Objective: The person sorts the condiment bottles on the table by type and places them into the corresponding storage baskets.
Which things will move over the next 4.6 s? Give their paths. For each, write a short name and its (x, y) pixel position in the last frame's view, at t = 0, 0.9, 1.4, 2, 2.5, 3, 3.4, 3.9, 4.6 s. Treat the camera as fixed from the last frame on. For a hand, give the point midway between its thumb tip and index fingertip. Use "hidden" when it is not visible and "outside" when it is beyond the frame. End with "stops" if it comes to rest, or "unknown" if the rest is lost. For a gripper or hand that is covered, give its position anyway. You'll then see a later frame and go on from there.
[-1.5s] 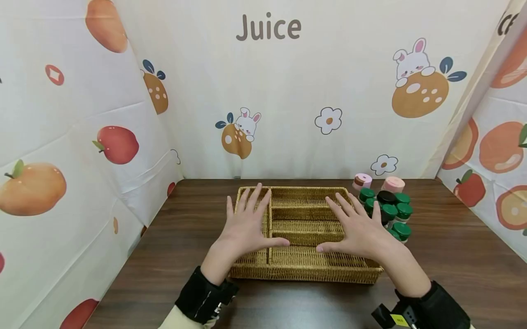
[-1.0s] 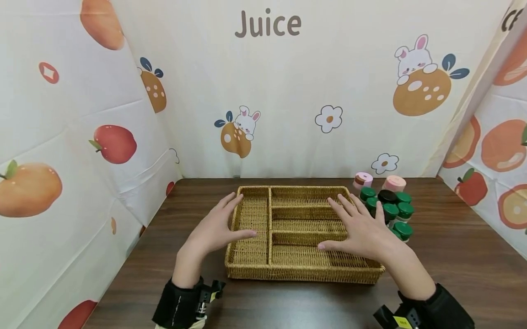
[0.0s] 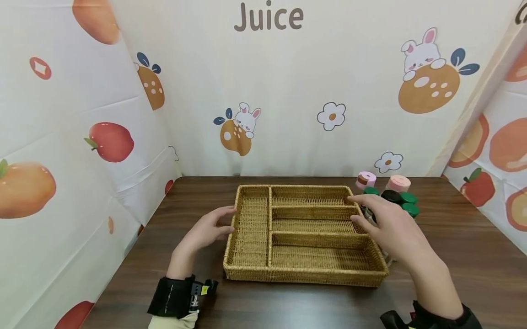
right hand: (350, 210) (395, 203) (405, 206) (402, 207) (394, 211) (384, 216) (381, 220) stops

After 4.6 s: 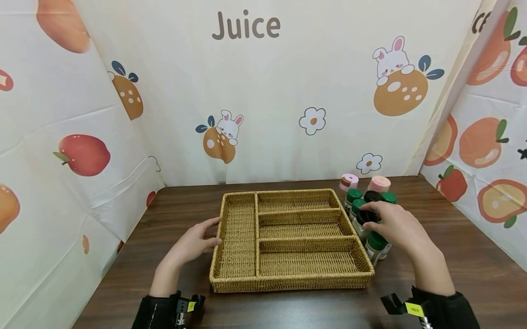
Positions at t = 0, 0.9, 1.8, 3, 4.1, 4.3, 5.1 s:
black-lidded jar of pale powder: (362, 226) (363, 226) (366, 221) (367, 213) (352, 219) (349, 222) (337, 231)
right hand: (363, 220) (362, 219) (368, 211) (374, 202) (356, 209) (352, 211) (339, 218)

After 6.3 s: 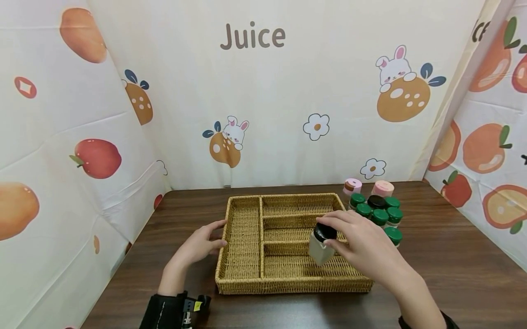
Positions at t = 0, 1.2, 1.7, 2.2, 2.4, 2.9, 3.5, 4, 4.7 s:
black-lidded jar of pale powder: (322, 244) (310, 252) (308, 253) (307, 254) (306, 254) (305, 255) (302, 256) (298, 259) (296, 263)
right hand: (322, 233) (310, 243) (307, 244) (306, 245) (306, 244) (305, 246) (301, 248) (297, 252) (294, 255)

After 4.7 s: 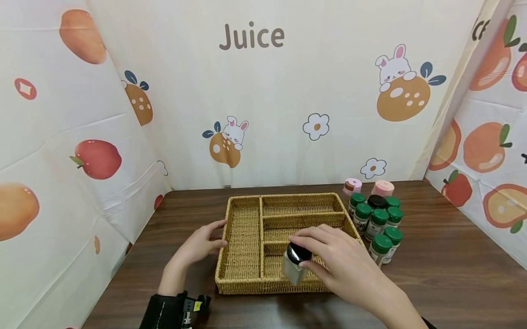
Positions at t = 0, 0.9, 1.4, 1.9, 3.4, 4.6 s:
black-lidded jar of pale powder: (296, 263) (289, 263) (277, 251) (270, 245) (257, 239) (246, 229)
right hand: (294, 255) (289, 254) (277, 241) (268, 234) (255, 228) (241, 217)

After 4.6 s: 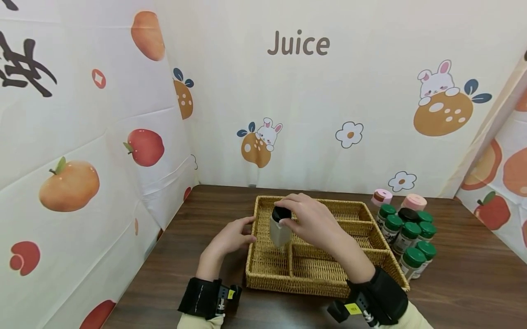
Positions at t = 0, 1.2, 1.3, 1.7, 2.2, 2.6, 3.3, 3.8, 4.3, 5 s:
black-lidded jar of pale powder: (281, 227) (276, 218) (276, 217) (276, 213) (276, 210) (278, 208) stops
right hand: (277, 215) (271, 207) (271, 207) (271, 203) (271, 199) (273, 198) stops

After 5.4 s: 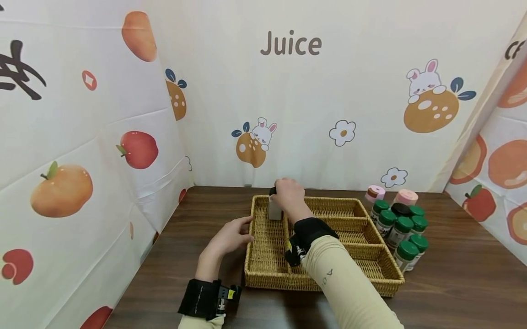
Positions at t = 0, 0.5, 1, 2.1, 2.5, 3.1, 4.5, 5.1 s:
right hand: (273, 196) (271, 193) (274, 190) (306, 189) (318, 189) (331, 194) (378, 223) (392, 236)

